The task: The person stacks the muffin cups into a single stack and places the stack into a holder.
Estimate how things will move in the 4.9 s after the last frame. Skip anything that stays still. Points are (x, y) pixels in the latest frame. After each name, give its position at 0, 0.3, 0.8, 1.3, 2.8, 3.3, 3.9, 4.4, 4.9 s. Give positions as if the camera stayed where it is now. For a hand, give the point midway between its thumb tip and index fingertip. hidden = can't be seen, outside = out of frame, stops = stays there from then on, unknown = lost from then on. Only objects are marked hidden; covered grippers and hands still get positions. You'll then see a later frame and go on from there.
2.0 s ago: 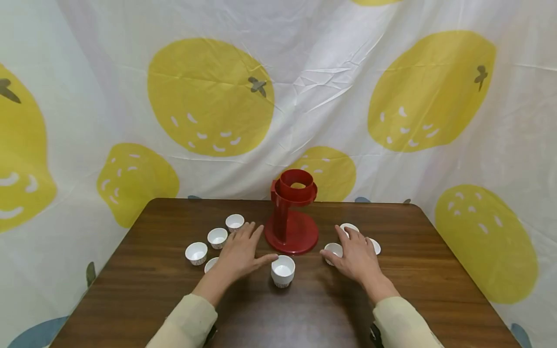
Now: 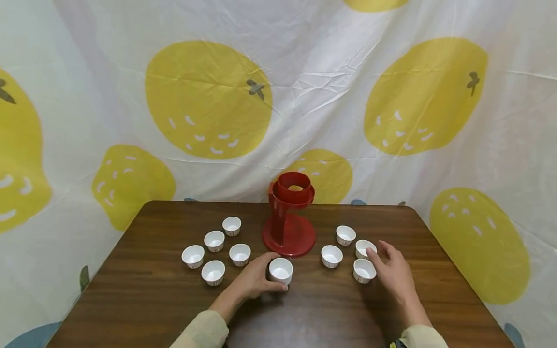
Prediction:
white paper muffin cup: (364, 272) (364, 272) (364, 271) (364, 271) (337, 254) (323, 253) (303, 254) (290, 258) (284, 261)
right hand: (372, 242) (371, 254) (363, 262) (360, 264) (336, 246) (322, 247) (302, 249) (291, 254) (285, 258)

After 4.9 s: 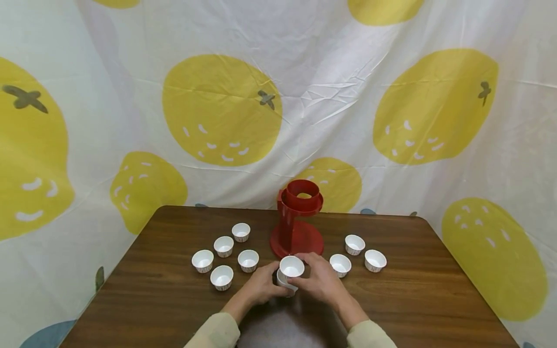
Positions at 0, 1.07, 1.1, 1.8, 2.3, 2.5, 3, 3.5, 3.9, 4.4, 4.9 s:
right hand: (293, 264) (296, 262) (296, 262) (311, 254) (332, 247) (340, 248) (346, 256) (344, 258) (342, 259) stops

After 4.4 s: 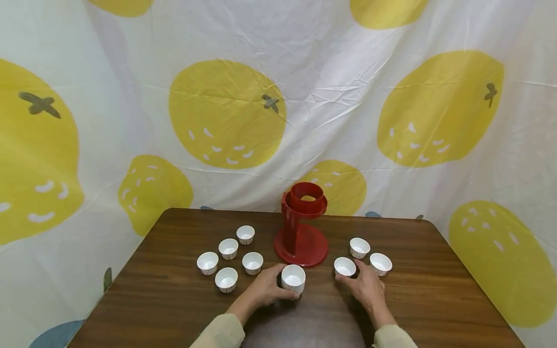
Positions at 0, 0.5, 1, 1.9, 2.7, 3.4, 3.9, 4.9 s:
white paper muffin cup: (345, 269) (344, 268) (343, 267) (337, 262) (324, 258) (316, 258) (311, 259) (299, 266)
right hand: (345, 262) (344, 263) (343, 260) (336, 256) (324, 252) (316, 252) (312, 254) (299, 261)

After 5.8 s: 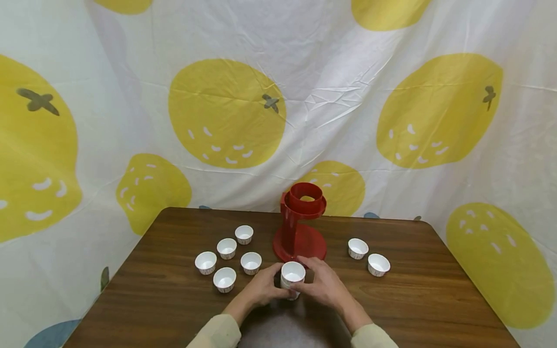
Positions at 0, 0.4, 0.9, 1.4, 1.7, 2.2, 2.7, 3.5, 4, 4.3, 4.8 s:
right hand: (295, 265) (297, 264) (301, 259) (314, 255) (324, 252) (344, 250) (371, 250) (380, 257) stops

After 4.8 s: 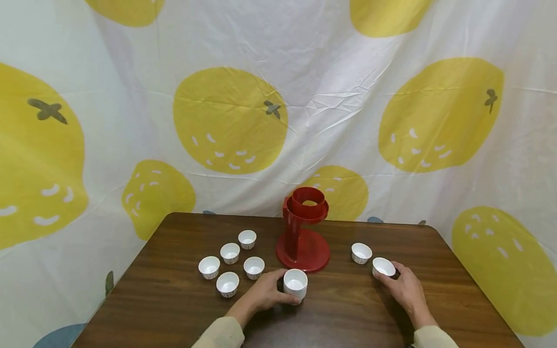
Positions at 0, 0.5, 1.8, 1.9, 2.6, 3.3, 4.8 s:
white paper muffin cup: (383, 269) (382, 266) (356, 259) (353, 258) (330, 257) (312, 263) (296, 275)
right hand: (381, 263) (380, 260) (354, 252) (351, 251) (329, 251) (312, 256) (297, 269)

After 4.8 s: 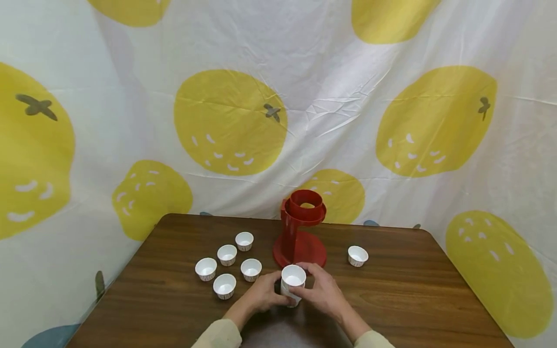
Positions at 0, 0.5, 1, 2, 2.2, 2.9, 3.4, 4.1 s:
right hand: (294, 271) (296, 272) (301, 267) (338, 256) (346, 253) (364, 252) (364, 251) (358, 251)

